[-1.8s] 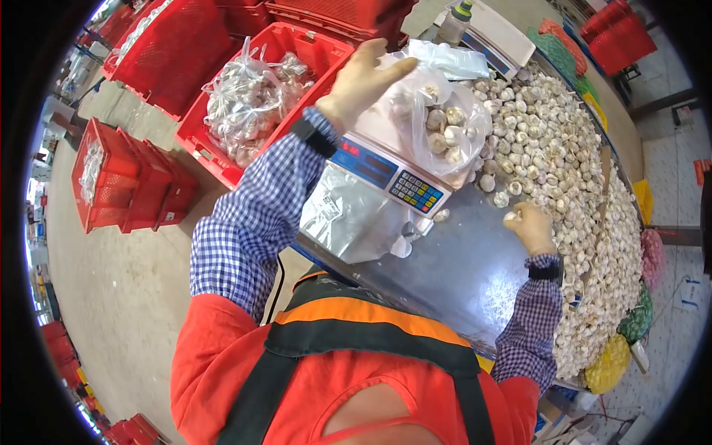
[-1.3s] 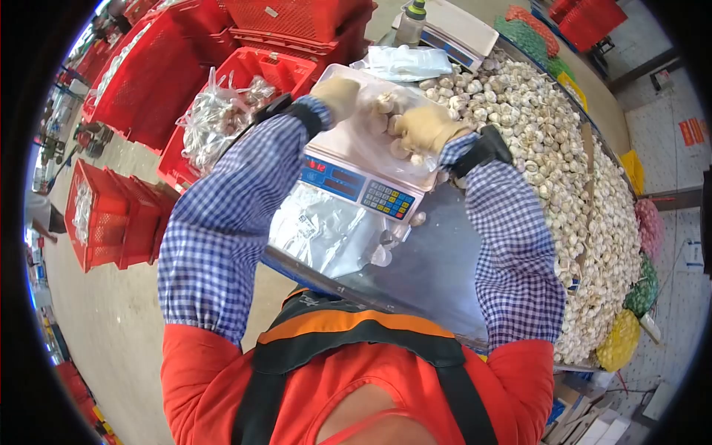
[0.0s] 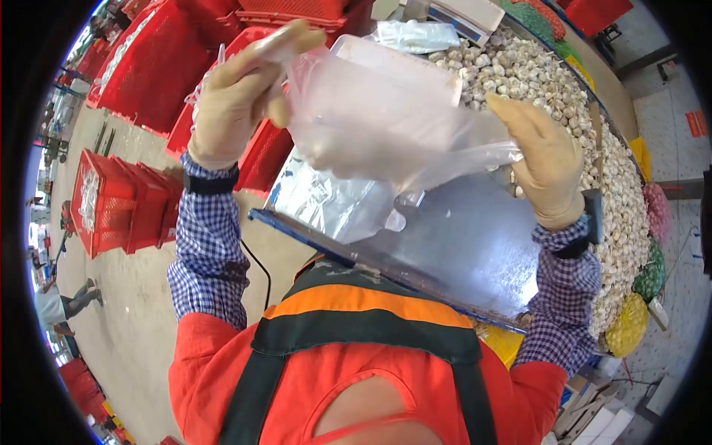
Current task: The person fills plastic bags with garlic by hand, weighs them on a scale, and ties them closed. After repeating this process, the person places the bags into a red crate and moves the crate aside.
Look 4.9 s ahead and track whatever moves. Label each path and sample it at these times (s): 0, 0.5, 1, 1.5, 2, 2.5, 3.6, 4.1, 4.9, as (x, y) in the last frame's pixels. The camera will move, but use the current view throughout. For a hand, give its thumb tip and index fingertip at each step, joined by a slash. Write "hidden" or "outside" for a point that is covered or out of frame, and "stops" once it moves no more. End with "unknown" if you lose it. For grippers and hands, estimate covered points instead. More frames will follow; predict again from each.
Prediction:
clear plastic bag of garlic: (373, 139) (350, 201) (357, 199) (363, 194) (371, 145) (373, 86) hidden hidden hidden
clear plastic bag of garlic: hidden hidden hidden hidden hidden hidden (345, 203) (356, 202) (374, 209)
left hand: (257, 64)/(280, 26) (377, 245)/(384, 227) (312, 143)/(321, 139) (366, 180)/(378, 169) (327, 60)/(350, 50) (314, 33)/(327, 38) (352, 154)/(349, 145) (367, 184)/(367, 185) (365, 191)/(365, 187)
right hand: (511, 142)/(491, 108) (353, 206)/(351, 189) (407, 220)/(398, 227) (384, 179)/(375, 165) (426, 155)/(413, 155) (428, 97)/(418, 91) (386, 216)/(388, 215) (389, 214)/(392, 215) (397, 210)/(396, 215)

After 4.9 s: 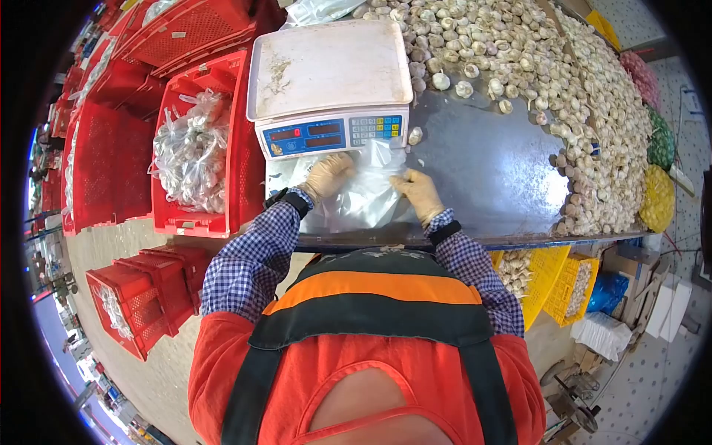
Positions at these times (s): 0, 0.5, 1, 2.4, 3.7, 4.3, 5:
clear plastic bag of garlic: (369, 187) (396, 183) (502, 159) (458, 150) (513, 150) (536, 163) (519, 78)
left hand: (353, 174)/(351, 170) (365, 190)/(364, 161) (373, 181)/(367, 159) (391, 129)/(391, 122) (450, 143)/(447, 136) (514, 147)/(515, 135) (518, 52)/(510, 58)
right hand: (392, 179)/(394, 183) (427, 177)/(429, 179) (557, 176)/(549, 172) (515, 149)/(509, 154) (565, 149)/(561, 151) (554, 174)/(554, 167) (536, 92)/(539, 71)

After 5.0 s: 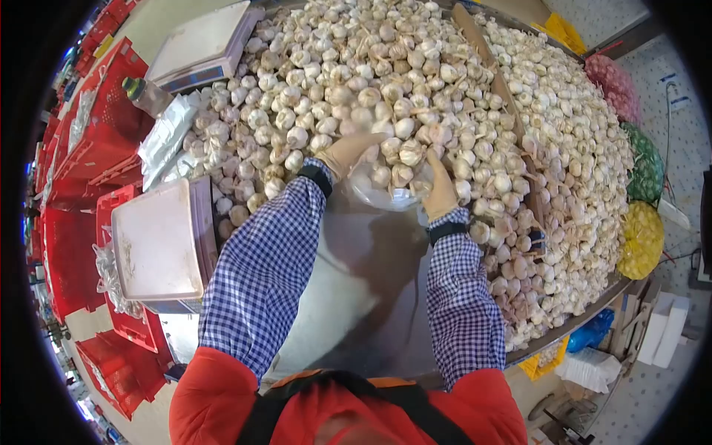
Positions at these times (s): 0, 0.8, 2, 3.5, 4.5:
clear plastic bag of garlic: (389, 178) (142, 292) (144, 266) (144, 266) (112, 375)
left hand: (382, 136)/(382, 141) (78, 281)/(85, 263) (114, 305)/(113, 282) (81, 296)/(85, 291) (72, 359)/(65, 337)
right hand: (426, 186)/(429, 151) (209, 230)/(202, 206) (308, 231)/(326, 207) (219, 224)/(224, 217) (184, 389)/(178, 382)

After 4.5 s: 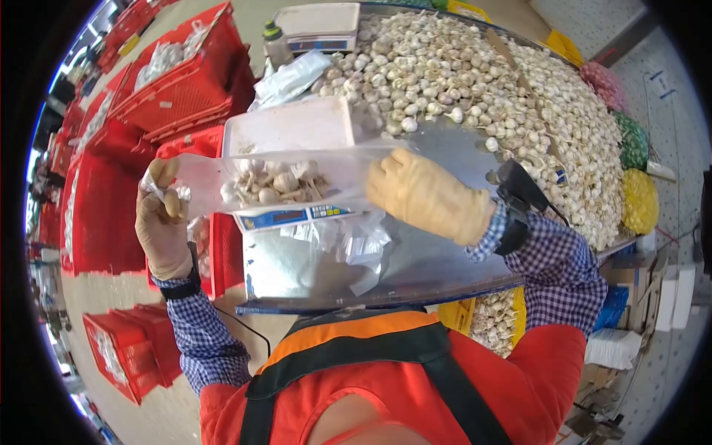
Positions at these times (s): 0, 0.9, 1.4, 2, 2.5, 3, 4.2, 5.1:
clear plastic bag of garlic: (276, 181) (312, 273) (304, 256) (293, 259) (210, 239) hidden hidden hidden
clear plastic bag of garlic: hidden hidden hidden hidden (330, 240) (338, 255) (443, 221) (525, 224)
left hand: (154, 192)/(166, 158) (299, 253)/(298, 248) (261, 241)/(260, 226) (256, 226)/(270, 214) (122, 228)/(129, 211) (332, 239)/(328, 233) (394, 234)/(397, 216) (506, 202)/(516, 184)
right hand: (391, 190)/(388, 181) (326, 254)/(321, 257) (358, 233)/(351, 233) (321, 276)/(318, 280) (338, 261)/(335, 253) (349, 226)/(360, 223) (471, 215)/(467, 223) (525, 204)/(525, 202)

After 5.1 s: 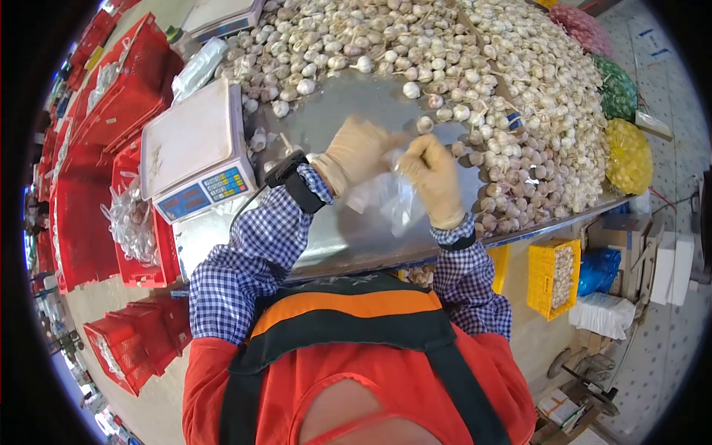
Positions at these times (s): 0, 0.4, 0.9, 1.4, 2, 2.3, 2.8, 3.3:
clear plastic bag of garlic: (384, 189) (415, 169) (452, 105) (443, 84) (216, 97) (162, 141) (130, 155) (141, 150)
white garlic bulb: hidden hidden hidden hidden hidden hidden (272, 151) (155, 116)
left hand: (387, 158)/(401, 133) (373, 166)/(376, 161) (427, 77)/(431, 77) (436, 80)/(439, 79) (168, 93)/(172, 91) (140, 154)/(143, 147) (128, 159)/(119, 151) (131, 161)/(134, 154)
right hand: (400, 159)/(406, 156) (457, 186)/(457, 183) (469, 121)/(486, 118) (464, 105)/(458, 98) (316, 58)/(303, 59) (244, 98)/(245, 94) (261, 159)/(264, 143) (150, 129)/(153, 121)

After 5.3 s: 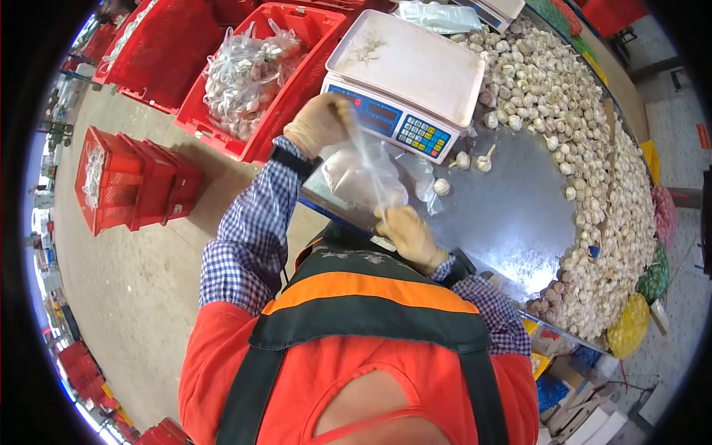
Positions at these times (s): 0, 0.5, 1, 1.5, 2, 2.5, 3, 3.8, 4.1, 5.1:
clear plastic bag of garlic: (362, 178) (378, 192) (370, 172) (260, 60) hidden hidden hidden hidden hidden hidden
empty clear plastic bag with label: hidden hidden hidden (395, 175) (399, 187) (407, 189) (450, 226) (502, 221) (516, 217) (541, 219)
left hand: (354, 123)/(362, 120) (371, 175)/(384, 166) (355, 128)/(358, 101) (254, 36)/(256, 32) (407, 190)/(421, 180) (451, 190)/(451, 184) (498, 191)/(497, 182) (513, 246)/(504, 233) (507, 220)/(504, 219) (523, 184)/(528, 184)
right hand: (387, 226)/(382, 223) (393, 167)/(386, 161) (373, 183)/(368, 176) (422, 182)/(429, 180) (430, 223)/(431, 223) (442, 204)/(446, 199) (489, 213)/(484, 211) (522, 234)/(515, 238) (545, 239)/(539, 236) (553, 243)/(558, 237)

